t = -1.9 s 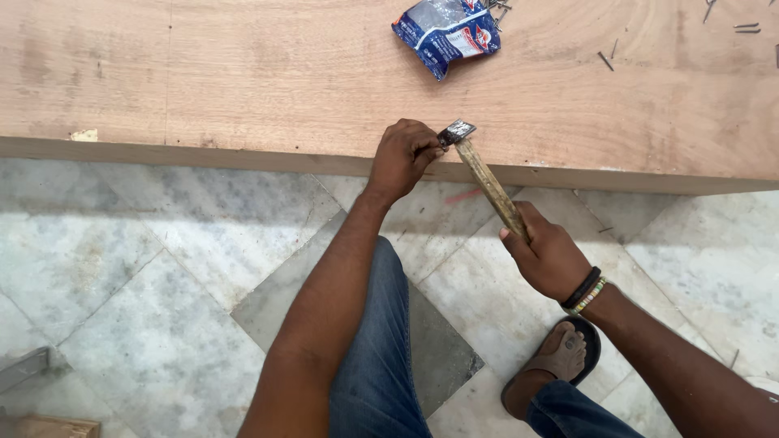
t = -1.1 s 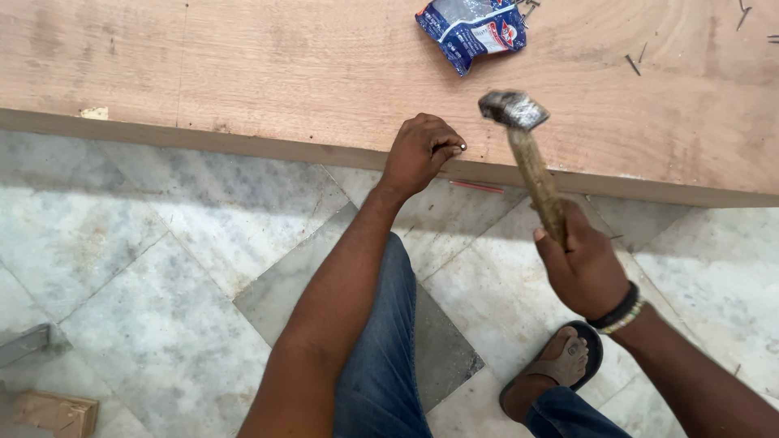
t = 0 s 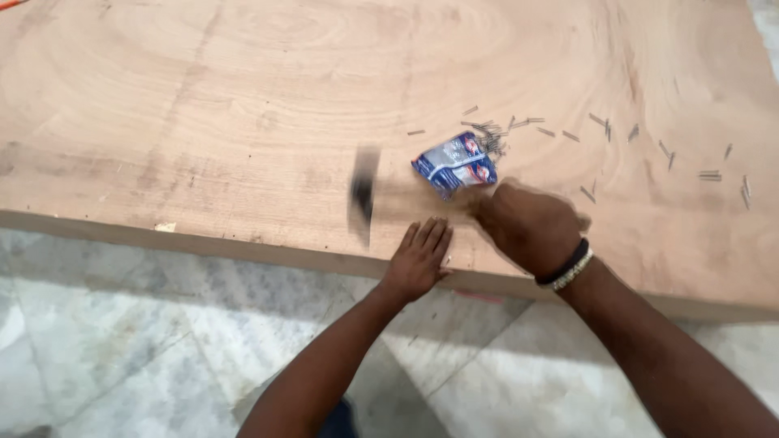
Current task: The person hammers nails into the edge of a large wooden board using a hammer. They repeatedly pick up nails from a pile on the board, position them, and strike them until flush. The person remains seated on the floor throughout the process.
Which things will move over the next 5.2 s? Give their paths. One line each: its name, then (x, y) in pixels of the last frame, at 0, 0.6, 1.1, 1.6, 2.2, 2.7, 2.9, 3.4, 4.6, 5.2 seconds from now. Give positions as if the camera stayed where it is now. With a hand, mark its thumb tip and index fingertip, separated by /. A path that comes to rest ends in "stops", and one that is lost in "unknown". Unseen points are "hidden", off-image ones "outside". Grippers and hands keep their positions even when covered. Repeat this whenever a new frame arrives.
wooden-handled hammer: (444, 204) (573, 117) (598, 164) (603, 163) (603, 163) (598, 165) (588, 164) (582, 162) (585, 176) (585, 217)
left hand: (452, 270)/(448, 225) (446, 259)/(444, 213) (446, 255)/(443, 211) (453, 260)/(449, 215) (458, 263)/(453, 214) (456, 264)/(452, 216) (450, 256)/(447, 211) (452, 257)/(447, 210) (462, 262)/(450, 214) (448, 282)/(444, 232)
right hand: (478, 215)/(482, 203) (573, 83)/(560, 94) (592, 146)/(589, 152) (587, 160)/(585, 169) (586, 166)/(586, 173) (584, 170)/(585, 176) (579, 155)/(578, 163) (569, 162)/(568, 169) (572, 177)/(573, 183) (578, 254)/(572, 247)

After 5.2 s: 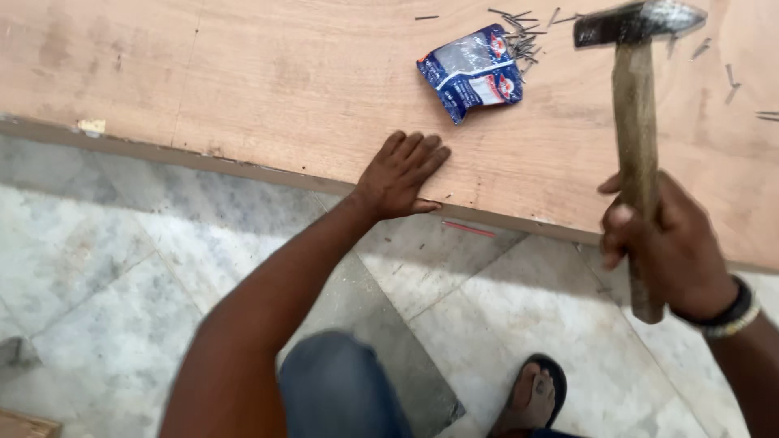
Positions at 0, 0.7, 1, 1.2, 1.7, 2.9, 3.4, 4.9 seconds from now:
wooden-handled hammer: (639, 158) (486, 275) (458, 285) (607, 325) (455, 286) (520, 210) (546, 235) (624, 197)
left hand: (441, 210)/(442, 147) (452, 212)/(449, 136) (448, 209)/(447, 133) (447, 209)/(450, 136) (449, 214)/(448, 142) (453, 197)/(460, 132) (438, 236)/(445, 173) (456, 137)/(464, 78)
right hand: (617, 209)/(608, 194) (470, 300)/(466, 305) (442, 300)/(439, 307) (507, 335)/(496, 325) (439, 296)/(439, 300) (459, 143)/(454, 148) (528, 238)/(532, 229) (615, 204)/(610, 201)

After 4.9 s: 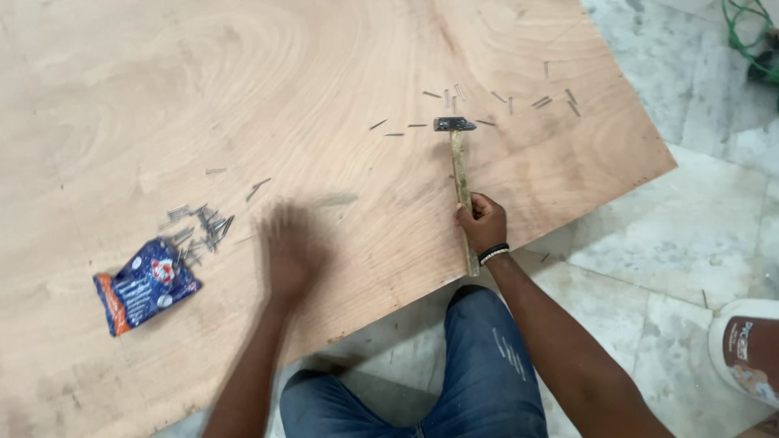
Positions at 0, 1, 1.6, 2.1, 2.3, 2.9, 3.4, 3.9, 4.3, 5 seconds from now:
wooden-handled hammer: (463, 195) (582, 151) (540, 167) (463, 298) (448, 346) (440, 321) (387, 367) (328, 388) (331, 379) (288, 388)
steel nail: hidden hidden hidden (207, 270) (220, 302) (261, 399) (263, 380) (264, 375) (271, 375) hidden
bunch of loose steel nails: (448, 103) (359, 137) (214, 221) (210, 248) stops
left hand: (327, 247)/(301, 210) (424, 132)/(398, 95) (229, 237)/(210, 233) (221, 261)/(222, 259) (273, 356)/(272, 352) (277, 377)/(276, 372) (278, 357)/(277, 355) (280, 355)/(280, 352) (285, 354)/(284, 353) (280, 362)/(222, 333)
right hand: (460, 204)/(458, 202) (574, 159)/(567, 166) (538, 166)/(531, 172) (464, 309)/(460, 303) (446, 359)/(444, 340) (444, 341)/(446, 331) (401, 391)/(382, 363) (346, 415)/(328, 378) (350, 407)/(338, 374) (307, 389)/(312, 393)

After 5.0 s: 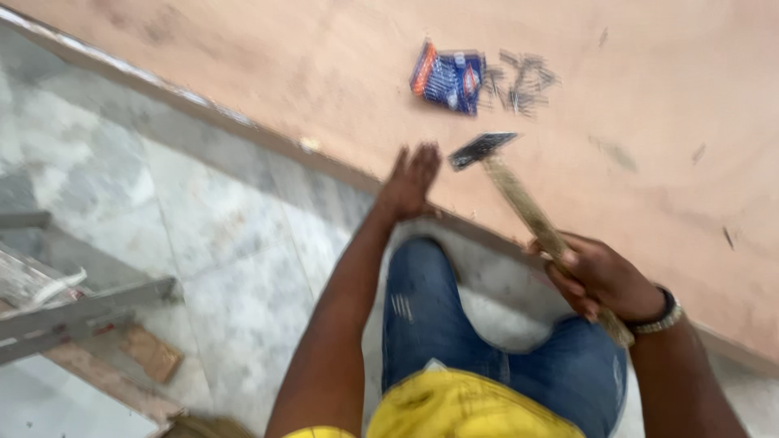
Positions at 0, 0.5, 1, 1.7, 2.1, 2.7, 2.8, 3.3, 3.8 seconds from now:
wooden-handled hammer: (542, 231) (484, 239) (551, 228) (536, 286) (515, 307) (498, 262) (493, 269) (553, 256) (506, 276)
left hand: (442, 215)/(437, 154) (441, 217)/(436, 160) (444, 215)/(443, 155) (451, 223)/(445, 163) (453, 223)/(447, 168) (453, 222)/(450, 168) (452, 224)/(450, 169) (452, 229)/(451, 176) (451, 228)/(450, 176)
right hand: (574, 246)/(540, 253) (495, 242)/(472, 250) (555, 242)/(531, 245) (529, 297)/(519, 293) (526, 328)/(527, 313) (496, 284)/(496, 278) (491, 287)/(490, 280) (524, 295)/(524, 288) (496, 291)/(499, 287)

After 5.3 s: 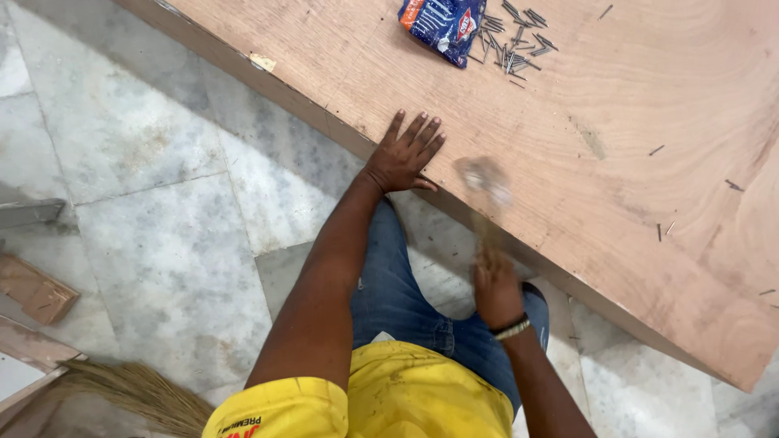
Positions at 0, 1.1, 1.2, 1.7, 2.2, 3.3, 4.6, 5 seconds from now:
wooden-handled hammer: (489, 246) (606, 276) (634, 279) (698, 299) (698, 319) (535, 242) (491, 179) (491, 179)
steel nail: hidden hidden hidden hidden hidden hidden (753, 128) outside
left hand: (436, 193)/(442, 134) (446, 192)/(445, 128) (451, 191)/(451, 127) (638, 214)/(654, 204) (615, 171)/(614, 167) (281, 159)/(288, 156) (452, 104)/(452, 101) (455, 103)/(455, 100)
right hand: (480, 255)/(478, 257) (604, 274)/(596, 274) (641, 273)/(631, 273) (708, 288)/(704, 286) (707, 306)/(696, 306) (540, 244)/(533, 244) (757, 135)/(743, 137) outside

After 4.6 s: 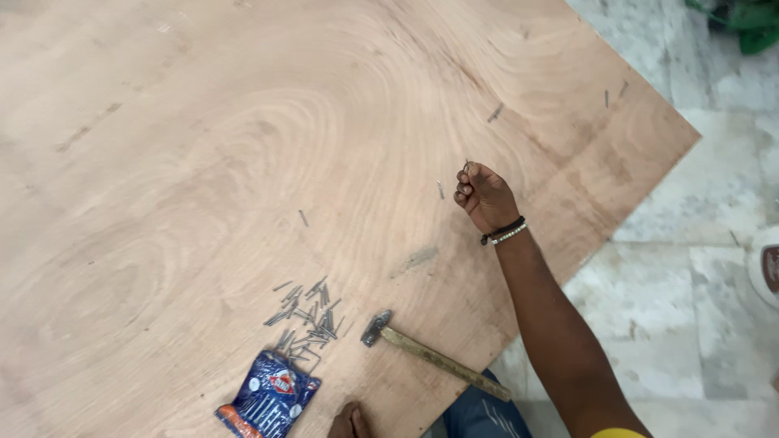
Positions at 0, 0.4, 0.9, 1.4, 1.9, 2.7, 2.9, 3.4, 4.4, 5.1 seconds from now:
wooden-handled hammer: (436, 358) (436, 358) (422, 299) (475, 337) (566, 430) outside outside outside outside outside
steel nail: (465, 168) (436, 111) hidden hidden hidden hidden hidden hidden hidden hidden
left hand: (354, 390)/(350, 383) (362, 423)/(357, 416) outside outside outside outside outside outside outside outside
right hand: (474, 169)/(471, 176) (481, 117)/(458, 120) (463, 353)/(476, 310) (507, 389)/(499, 386) outside outside outside outside outside outside

